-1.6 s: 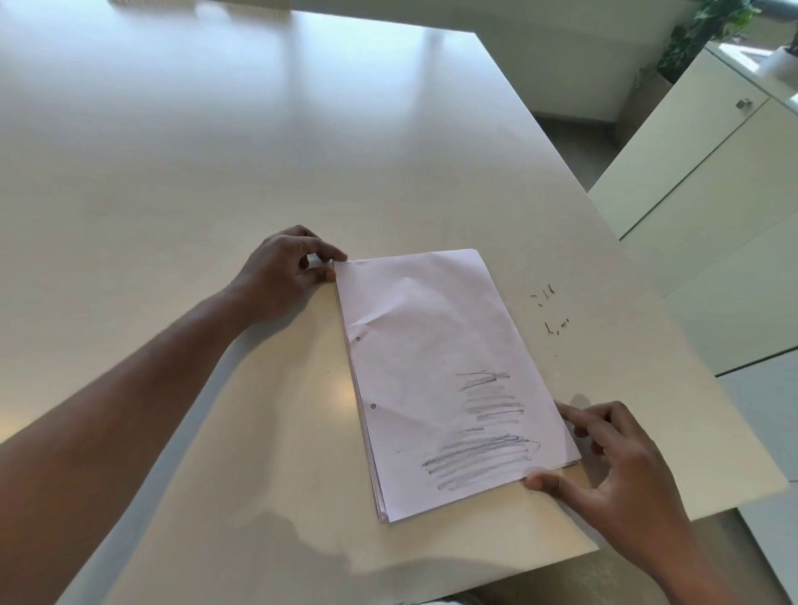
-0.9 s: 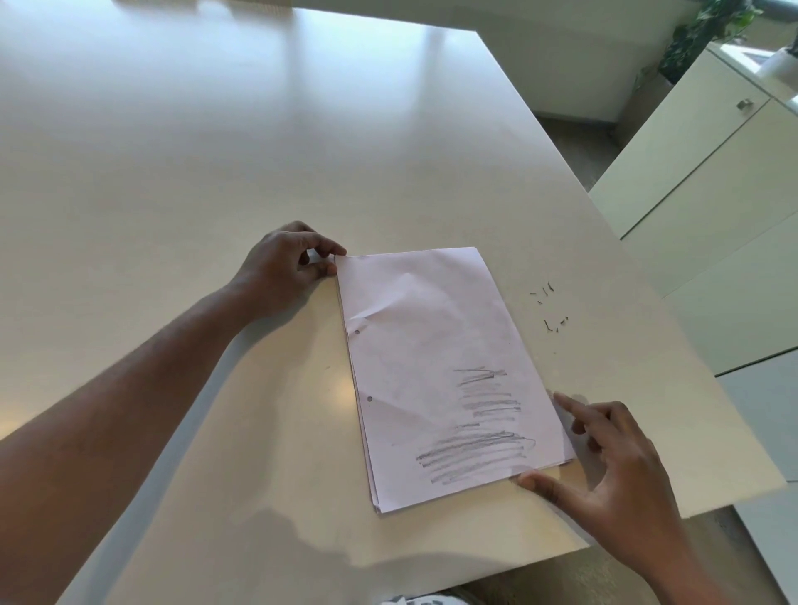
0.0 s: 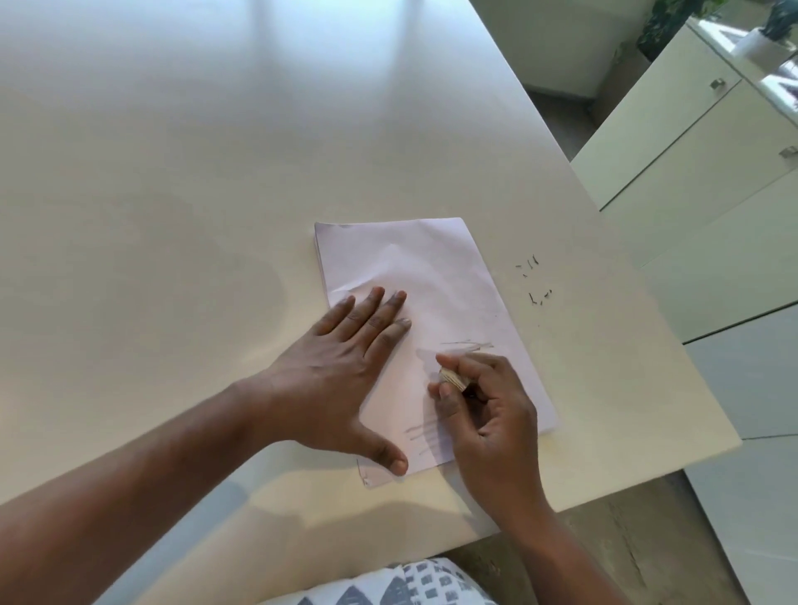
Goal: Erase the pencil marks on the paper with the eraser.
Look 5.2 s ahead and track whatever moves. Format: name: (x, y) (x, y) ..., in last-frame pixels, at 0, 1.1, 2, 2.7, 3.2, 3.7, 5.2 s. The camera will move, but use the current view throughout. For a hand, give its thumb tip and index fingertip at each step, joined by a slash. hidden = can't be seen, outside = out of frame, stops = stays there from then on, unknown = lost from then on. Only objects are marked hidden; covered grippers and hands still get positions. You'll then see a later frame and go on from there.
small white eraser: (453, 379) (480, 398) (447, 412) (498, 377) (411, 419) (443, 382) (477, 342)
left hand: (410, 461)/(406, 304) (408, 483)/(414, 302) stops
right hand: (445, 384)/(442, 357) (469, 397)/(480, 393) (440, 413)/(450, 410) (488, 379)/(497, 378) (409, 413)/(418, 411) (438, 386)/(447, 386) (472, 342)/(481, 341)

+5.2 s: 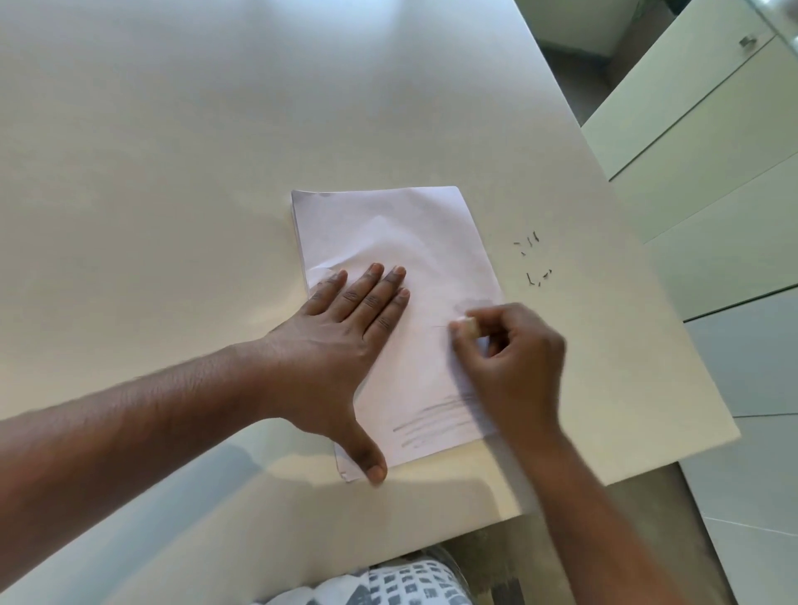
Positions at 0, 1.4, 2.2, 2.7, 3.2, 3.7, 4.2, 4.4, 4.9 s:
small white eraser: (466, 327) (432, 364) (472, 333) (521, 316) (428, 360) (495, 327) (512, 314) (461, 340) (510, 325)
right hand: (462, 326)/(471, 326) (430, 365)/(439, 365) (468, 332)/(476, 331) (517, 316)/(525, 318) (432, 357)/(439, 358) (489, 325)/(498, 326) (509, 317)/(518, 319) (460, 338)/(468, 337) (510, 323)/(521, 325)

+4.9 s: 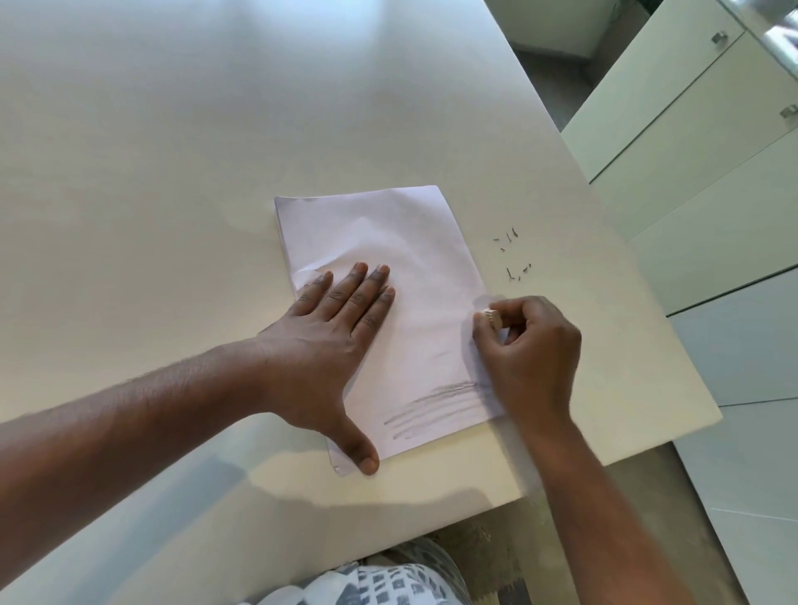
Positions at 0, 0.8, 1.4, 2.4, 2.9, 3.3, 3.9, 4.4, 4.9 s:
small white eraser: (491, 318) (464, 310) (484, 286) (431, 323) (361, 415) (356, 390) (353, 383) (360, 417) (412, 373)
left hand: (380, 471)/(388, 281) (383, 470)/(389, 280) (383, 468)/(390, 280) (380, 450)/(362, 285) (374, 447)/(353, 282) (373, 452)/(349, 283) (375, 454)/(349, 282) (373, 453)/(348, 280) (384, 442)/(354, 282)
right hand: (492, 316)/(502, 317) (453, 317)/(451, 311) (486, 284)/(482, 276) (426, 328)/(433, 317) (357, 431)/(367, 402) (363, 398)/(365, 383) (360, 384)/(362, 382) (363, 414)/(368, 414) (416, 386)/(420, 372)

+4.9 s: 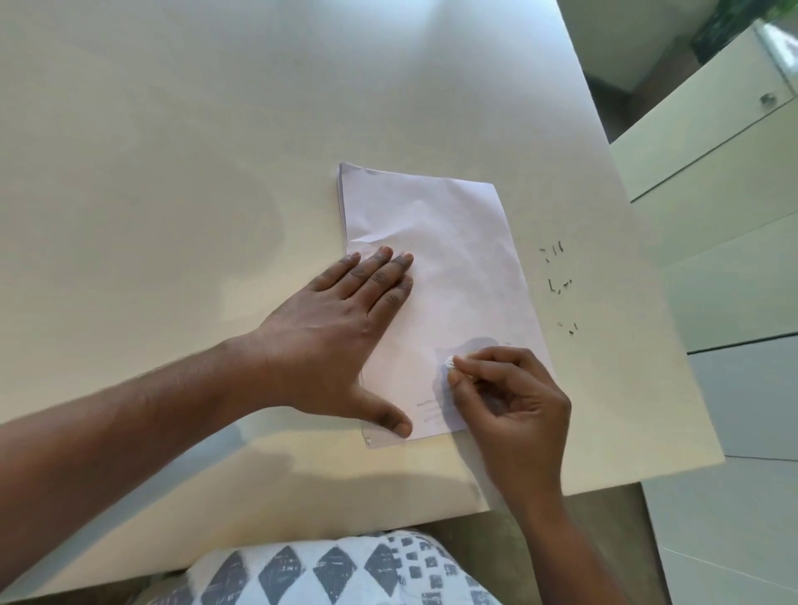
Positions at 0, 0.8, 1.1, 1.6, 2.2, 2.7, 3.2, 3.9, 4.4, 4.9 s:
small white eraser: (451, 363) (424, 391) (520, 347) (502, 342) (543, 328) (472, 354) (495, 358) (458, 377) (534, 354) (505, 348)
left hand: (420, 424)/(409, 262) (434, 439)/(455, 278) (434, 451)/(455, 277) (434, 454)/(455, 274) (438, 456)/(458, 274) stops
right hand: (453, 375)/(460, 363) (419, 396)/(426, 377) (514, 347)/(520, 346) (497, 340)/(502, 339) (540, 327)/(546, 330) (470, 350)/(477, 348) (487, 357)/(494, 360) (451, 379)/(460, 382) (527, 351)/(534, 357) (493, 348)/(502, 351)

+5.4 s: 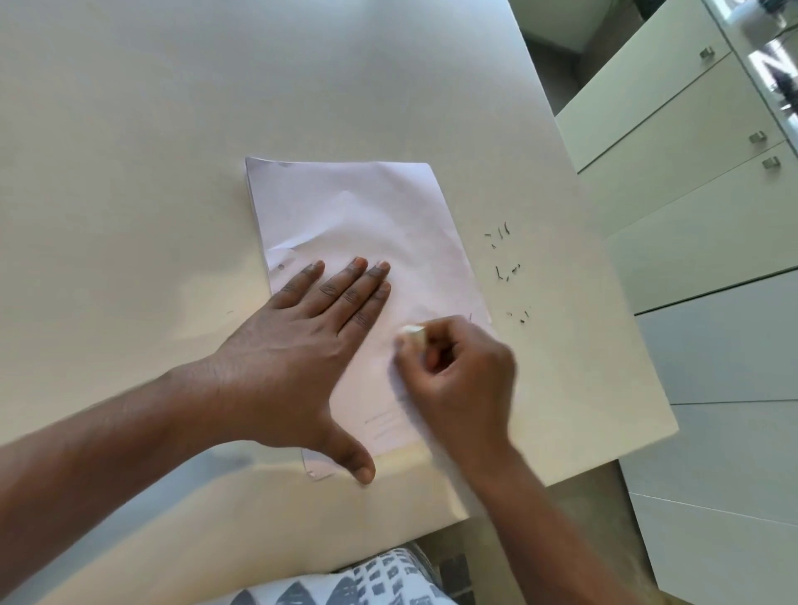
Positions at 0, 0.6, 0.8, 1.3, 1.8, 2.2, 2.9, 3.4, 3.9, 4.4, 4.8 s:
small white eraser: (414, 336) (414, 323) (474, 301) (421, 309) (450, 294) (465, 275) (459, 258) (403, 251) (467, 217) (491, 190) (493, 240)
right hand: (407, 338)/(420, 350) (408, 324)/(418, 330) (468, 299)/(478, 309) (414, 307)/(425, 314) (442, 295)/(453, 304) (464, 274)/(473, 282) (456, 256)/(464, 264) (399, 252)/(407, 255) (468, 217)/(473, 222) (479, 197)/(468, 199) (481, 254)/(477, 254)

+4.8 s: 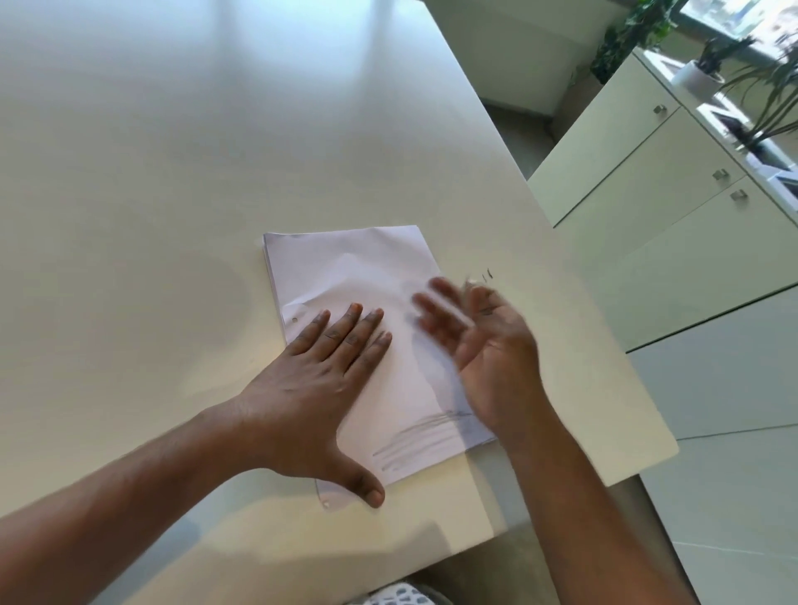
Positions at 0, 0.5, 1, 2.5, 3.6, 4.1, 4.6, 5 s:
small white eraser: (473, 284) (515, 345) (496, 329) (365, 458) hidden hidden (447, 405) (460, 403)
left hand: (387, 500)/(387, 322) (385, 499)/(412, 352) (388, 502)/(396, 333) (378, 504)/(416, 355) (377, 507)/(413, 347) stops
right hand: (464, 297)/(461, 298) (508, 347)/(501, 343) (485, 329)/(482, 325) (377, 456)/(381, 444) (412, 421)/(414, 419) (368, 449)/(371, 448) (449, 410)/(453, 402) (460, 410)/(465, 404)

